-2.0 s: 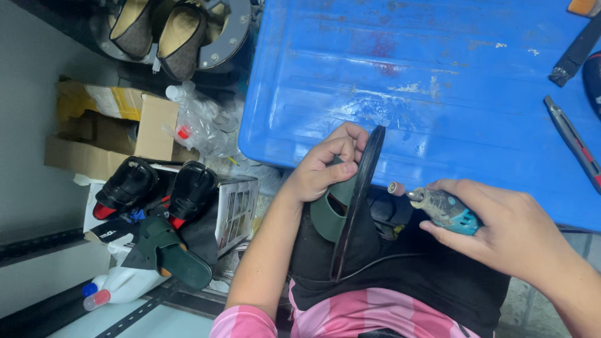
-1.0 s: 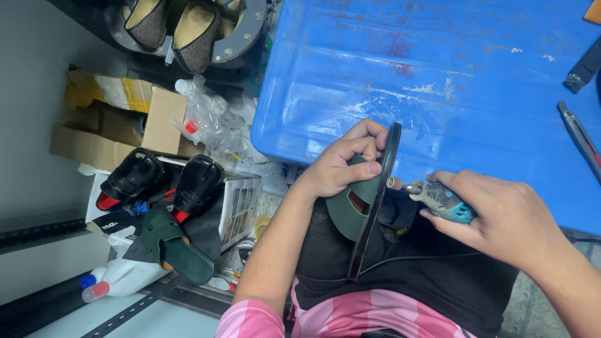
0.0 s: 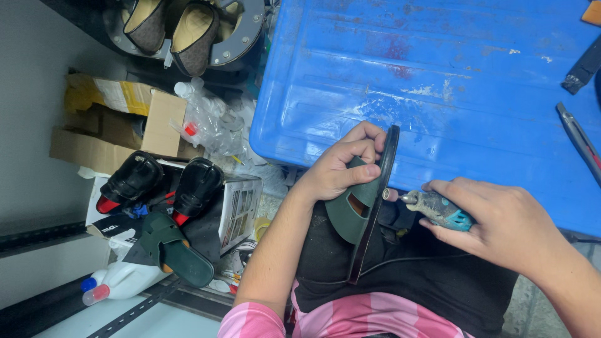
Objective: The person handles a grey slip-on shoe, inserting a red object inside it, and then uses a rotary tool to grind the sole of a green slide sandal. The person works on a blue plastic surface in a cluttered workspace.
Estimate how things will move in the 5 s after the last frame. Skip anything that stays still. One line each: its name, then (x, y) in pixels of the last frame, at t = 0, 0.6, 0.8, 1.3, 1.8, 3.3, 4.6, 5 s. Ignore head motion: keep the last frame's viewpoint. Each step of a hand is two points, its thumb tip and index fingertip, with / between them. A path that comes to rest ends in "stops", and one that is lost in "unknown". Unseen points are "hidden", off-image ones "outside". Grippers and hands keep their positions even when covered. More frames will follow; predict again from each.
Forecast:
left hand: (378, 173)/(365, 174) (378, 173)/(363, 172) (378, 173)/(364, 173) (379, 173)/(365, 173) (379, 174)/(365, 174) (379, 174)/(365, 174) (390, 168)/(372, 168) (389, 167)/(373, 167)

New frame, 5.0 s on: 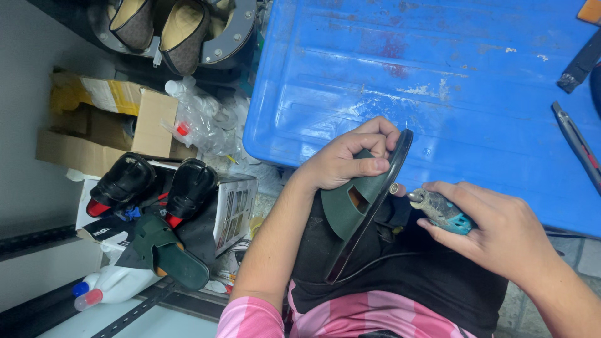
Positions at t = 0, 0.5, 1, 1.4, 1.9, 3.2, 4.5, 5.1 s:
teal and grey rotary tool: (444, 212) (440, 218) (452, 214) (449, 215) (446, 216) (449, 212) (440, 225) (441, 220)
left hand: (386, 168)/(369, 168) (387, 168)/(369, 168) (387, 166)/(368, 164) (392, 179)/(366, 166) stops
right hand: (423, 227)/(429, 189) (417, 233)/(423, 194) (430, 228)/(435, 189) (424, 227)/(430, 189) (423, 233)/(426, 191) (423, 227)/(428, 186) (421, 239)/(421, 200) (421, 236)/(423, 200)

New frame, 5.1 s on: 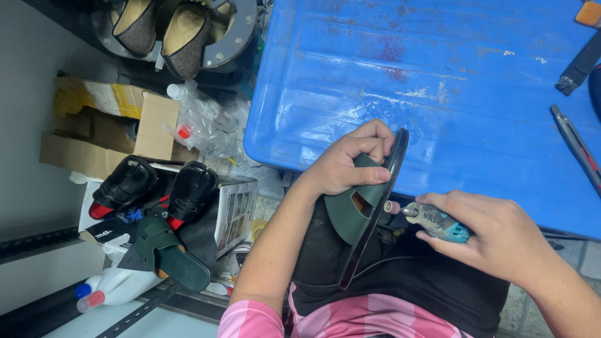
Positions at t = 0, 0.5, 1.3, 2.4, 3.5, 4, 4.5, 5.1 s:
green slide sandal: (364, 207) (365, 207) (365, 206) (365, 206) (364, 206) (364, 206) (356, 198) (374, 170)
teal and grey rotary tool: (440, 223) (443, 218) (439, 223) (440, 218) (438, 225) (437, 224) (456, 225) (494, 227)
left hand: (389, 179)/(364, 170) (388, 178)/(365, 169) (389, 176)/(365, 169) (389, 174)/(365, 169) (388, 173)/(364, 168) (388, 174)/(364, 169) (368, 149)/(357, 159) (376, 161)/(377, 114)
right hand: (420, 238)/(423, 202) (420, 233)/(423, 194) (419, 240)/(420, 201) (418, 235)/(420, 196) (420, 241)/(420, 201) (417, 241)/(419, 201) (433, 240)/(434, 200) (473, 233)/(473, 196)

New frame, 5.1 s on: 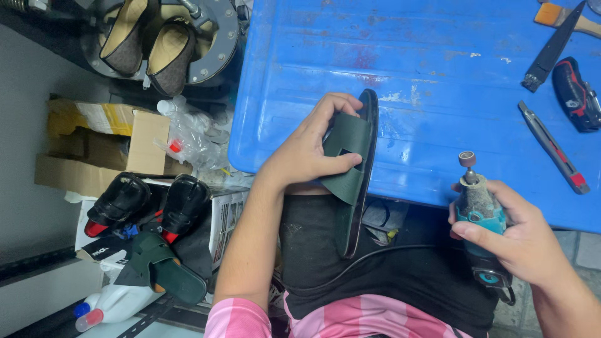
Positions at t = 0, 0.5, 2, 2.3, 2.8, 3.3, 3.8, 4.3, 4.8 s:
green slide sandal: (355, 172) (373, 166) (330, 202) (329, 205) (333, 205) (328, 208) stops
teal and grey rotary tool: (480, 221) (486, 225) (415, 213) (411, 223) (398, 216) (393, 217) (391, 217) (393, 215) (390, 219)
left hand: (357, 162)/(354, 117) (357, 162)/(371, 117) (329, 176)/(328, 150) (342, 161)/(328, 168) (342, 147)/(330, 162) (345, 155)/(329, 170) stops
right hand: (459, 228)/(458, 190) (466, 232)/(465, 194) (401, 230)/(403, 189) (394, 233)/(394, 200) (385, 229)/(387, 196) (381, 233)/(382, 197) (380, 233)/(381, 198) (379, 230)/(384, 195) (378, 235)/(379, 200)

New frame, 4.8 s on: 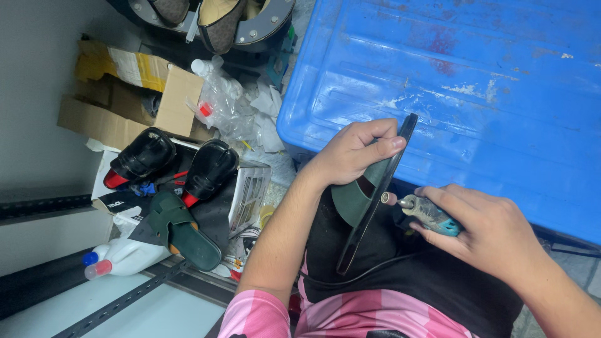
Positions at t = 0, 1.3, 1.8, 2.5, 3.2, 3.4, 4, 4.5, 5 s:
teal and grey rotary tool: (433, 215) (433, 219) (431, 215) (430, 216) (440, 209) (437, 210) (430, 219) (426, 225) (431, 217)
right hand: (416, 229)/(424, 194) (417, 232)/(424, 197) (414, 232)/(420, 193) (412, 230)/(422, 195) (419, 223)/(428, 188) (416, 224)/(424, 188) (411, 232)/(419, 197) (412, 240)/(414, 204) (410, 234)/(418, 196)

